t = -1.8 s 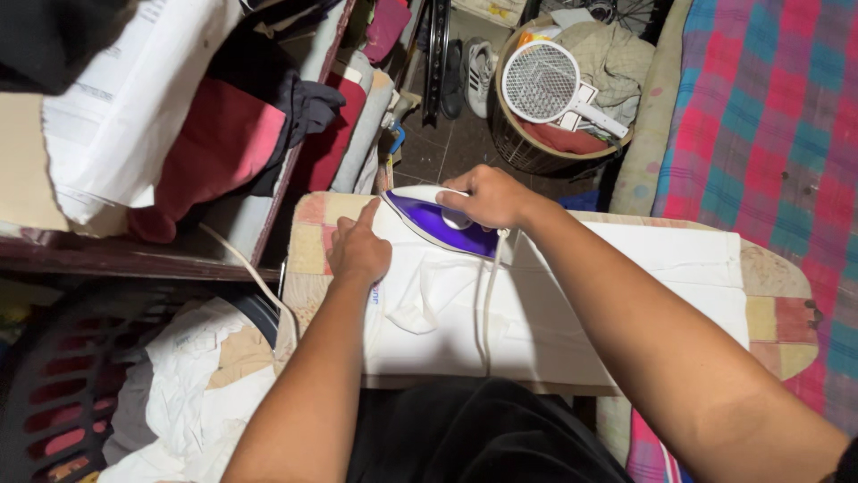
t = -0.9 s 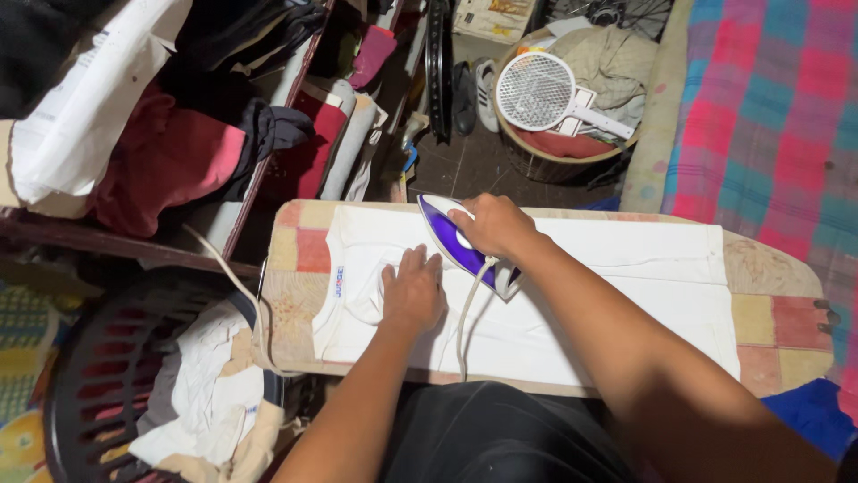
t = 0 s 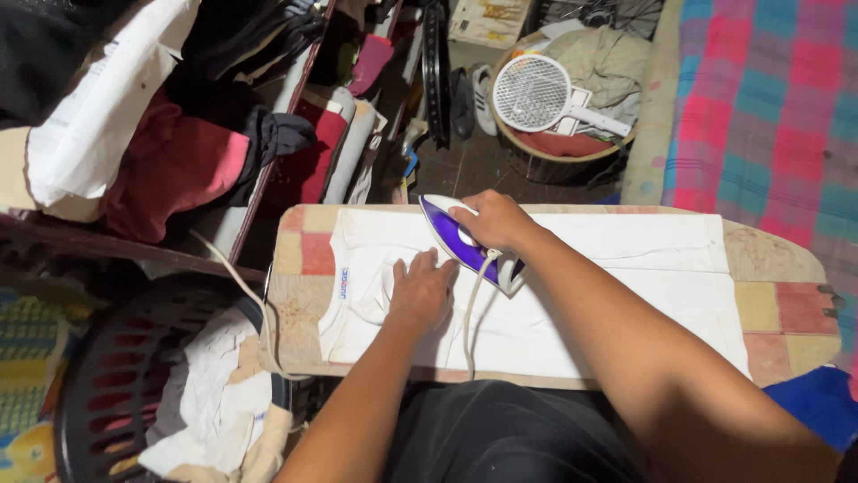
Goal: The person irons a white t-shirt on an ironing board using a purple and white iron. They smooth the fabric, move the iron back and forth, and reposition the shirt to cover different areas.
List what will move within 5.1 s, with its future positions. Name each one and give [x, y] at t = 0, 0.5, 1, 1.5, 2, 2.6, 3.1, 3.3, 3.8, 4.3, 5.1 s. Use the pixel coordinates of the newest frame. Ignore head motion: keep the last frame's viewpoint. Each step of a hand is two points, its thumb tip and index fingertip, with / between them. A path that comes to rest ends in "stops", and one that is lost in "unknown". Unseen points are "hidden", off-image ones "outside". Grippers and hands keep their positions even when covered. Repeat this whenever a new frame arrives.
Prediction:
purple and white iron: [469, 243] [484, 258] [484, 255] [473, 252] [482, 268] [470, 256] [469, 256] [469, 255] [467, 258] [482, 258] [492, 260]
left hand: [443, 289]/[454, 262] [438, 287]/[448, 266] [438, 288]/[448, 261] [439, 287]/[444, 260] [440, 291]/[444, 266] [442, 282]/[440, 278] stops
right hand: [453, 213]/[461, 212] [471, 228]/[481, 227] [473, 226]/[480, 228] [458, 227]/[463, 226] [469, 239]/[483, 236] [455, 223]/[465, 221] [454, 224]/[466, 223] [455, 224]/[467, 221] [454, 226]/[468, 223] [470, 224]/[476, 224] [482, 227]/[487, 231]

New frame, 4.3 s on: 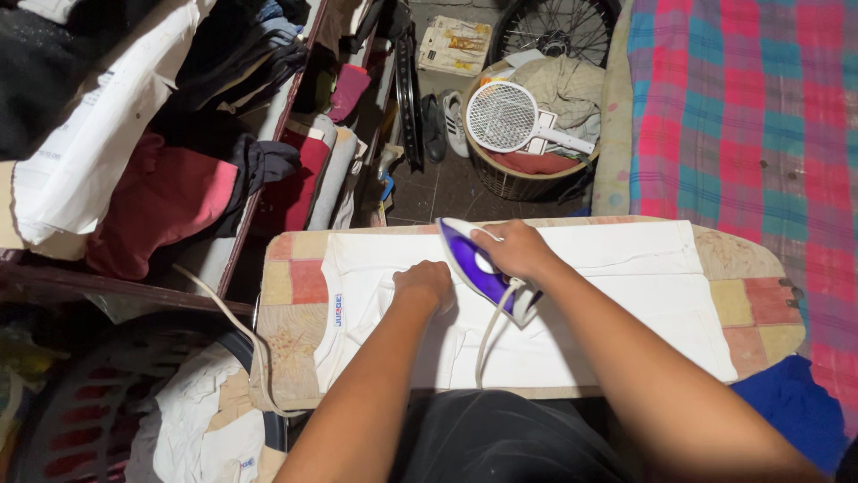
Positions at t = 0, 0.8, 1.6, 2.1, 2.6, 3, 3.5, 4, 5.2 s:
purple and white iron: [484, 267] [494, 268] [495, 268] [496, 269] [495, 269] [482, 267] [497, 272] [484, 267] [423, 220]
left hand: [437, 293]/[438, 289] [435, 292]/[437, 286] [436, 294]/[437, 290] [436, 294]/[437, 289] [433, 297]/[437, 291] [434, 297]/[437, 291] [434, 293]/[436, 288] [434, 294]/[437, 291] [357, 233]/[352, 222]
right hand: [472, 234]/[475, 234] [484, 236]/[487, 241] [486, 238]/[488, 242] [486, 238]/[487, 239] [485, 238]/[487, 242] [469, 239]/[471, 243] [486, 240]/[494, 241] [471, 238]/[473, 243] [411, 207]/[417, 216]

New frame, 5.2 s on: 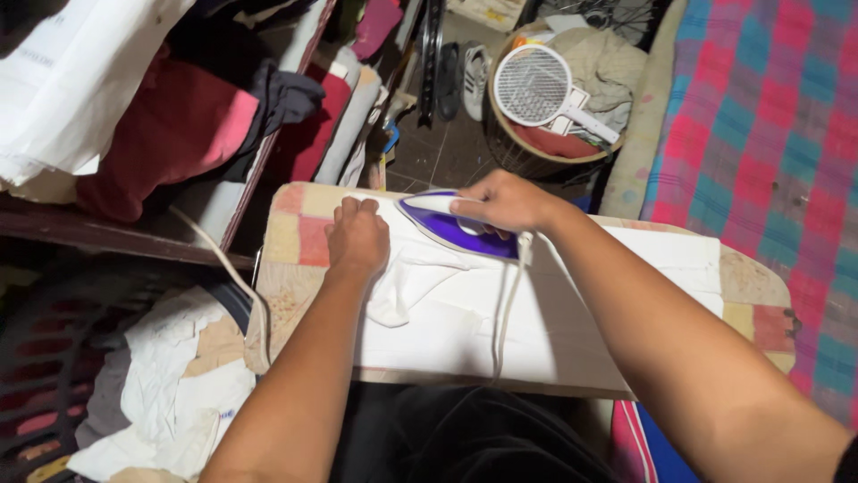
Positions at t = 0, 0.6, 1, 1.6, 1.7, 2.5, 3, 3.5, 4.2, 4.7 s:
purple and white iron: [463, 223] [496, 244] [516, 273] [513, 283] [521, 279] [515, 267] [440, 220] [442, 217] [508, 250] [524, 261]
left hand: [379, 219]/[374, 205] [352, 148]/[342, 138] [316, 61]/[283, 22] [370, 255]/[340, 220] [376, 247]/[347, 221] [393, 259]/[390, 246] [368, 224]/[368, 204] [375, 228]/[366, 196] [384, 236]/[376, 214] [473, 300]/[479, 274]
right hand: [453, 207]/[454, 216] [490, 214]/[493, 221] [509, 237]/[510, 237] [508, 245]/[509, 247] [510, 244]/[508, 245] [509, 234]/[503, 234] [428, 202]/[430, 211] [434, 194]/[440, 201] [503, 217]/[503, 225] [519, 228]/[506, 237]

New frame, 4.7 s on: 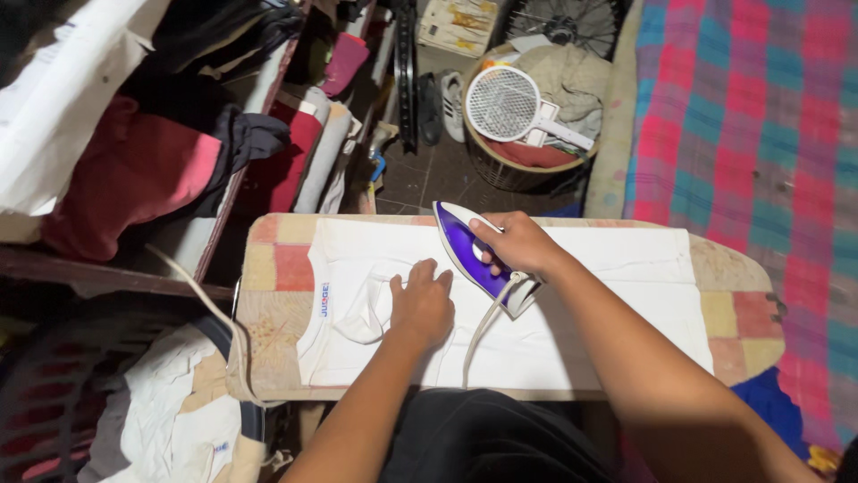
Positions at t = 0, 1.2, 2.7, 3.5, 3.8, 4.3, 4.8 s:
purple and white iron: [483, 255] [474, 273] [618, 289] [637, 283] [628, 287] [690, 286] [538, 261]
left hand: [442, 297]/[447, 272] [439, 304]/[442, 291] [537, 311]/[536, 281] [545, 326]/[548, 288] [544, 326]/[548, 285] [548, 323]/[548, 284] [426, 261]/[423, 247]
right hand: [473, 223]/[466, 234] [476, 250]/[477, 241] [627, 269]/[623, 255] [638, 270]/[634, 250] [627, 269]/[622, 250] [692, 266]/[682, 251] [532, 242]/[521, 230]

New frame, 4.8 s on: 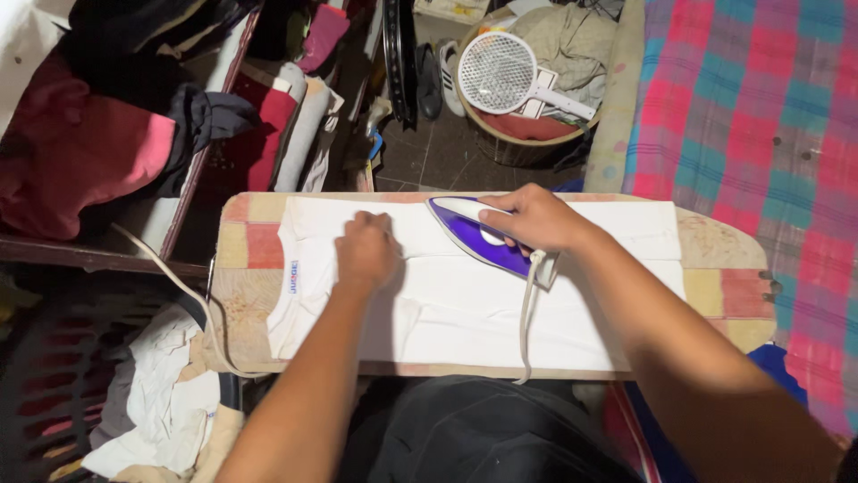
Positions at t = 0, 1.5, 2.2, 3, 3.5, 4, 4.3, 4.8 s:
purple and white iron: [493, 237] [477, 212] [623, 246] [627, 240] [604, 243] [389, 211] [352, 196] [440, 208]
left hand: [390, 239]/[389, 225] [311, 221]/[313, 198] [474, 309]/[476, 274] [483, 308]/[476, 269] [431, 278]/[429, 247] [310, 223]/[312, 202] [306, 222]/[304, 194] [319, 230]/[311, 204]
right hand: [483, 217]/[478, 205] [478, 185]/[484, 180] [621, 216]/[615, 209] [625, 208]/[618, 205] [604, 217]/[599, 209] [383, 197]/[388, 193] [339, 179]/[349, 180] [437, 177]/[442, 179]

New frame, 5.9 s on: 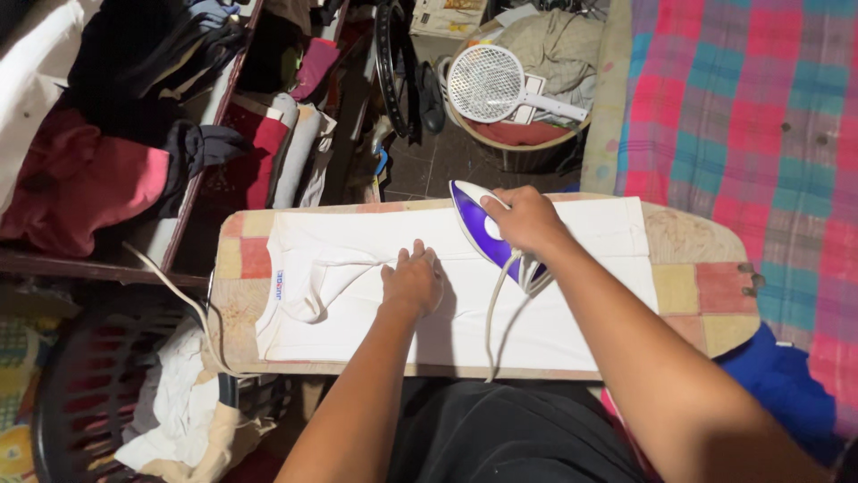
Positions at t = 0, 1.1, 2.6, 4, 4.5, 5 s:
purple and white iron: [495, 232] [500, 233] [578, 225] [225, 255] [156, 267] [186, 279]
left hand: [432, 272]/[428, 249] [426, 277]/[427, 250] [425, 268]/[427, 246] [211, 256]/[240, 253] [181, 293]/[166, 272] [206, 298]/[190, 293]
right hand: [486, 200]/[495, 194] [486, 196]/[496, 194] [573, 184]/[579, 184] [224, 250]/[232, 243] [271, 284]/[260, 260] [305, 285]/[292, 260]

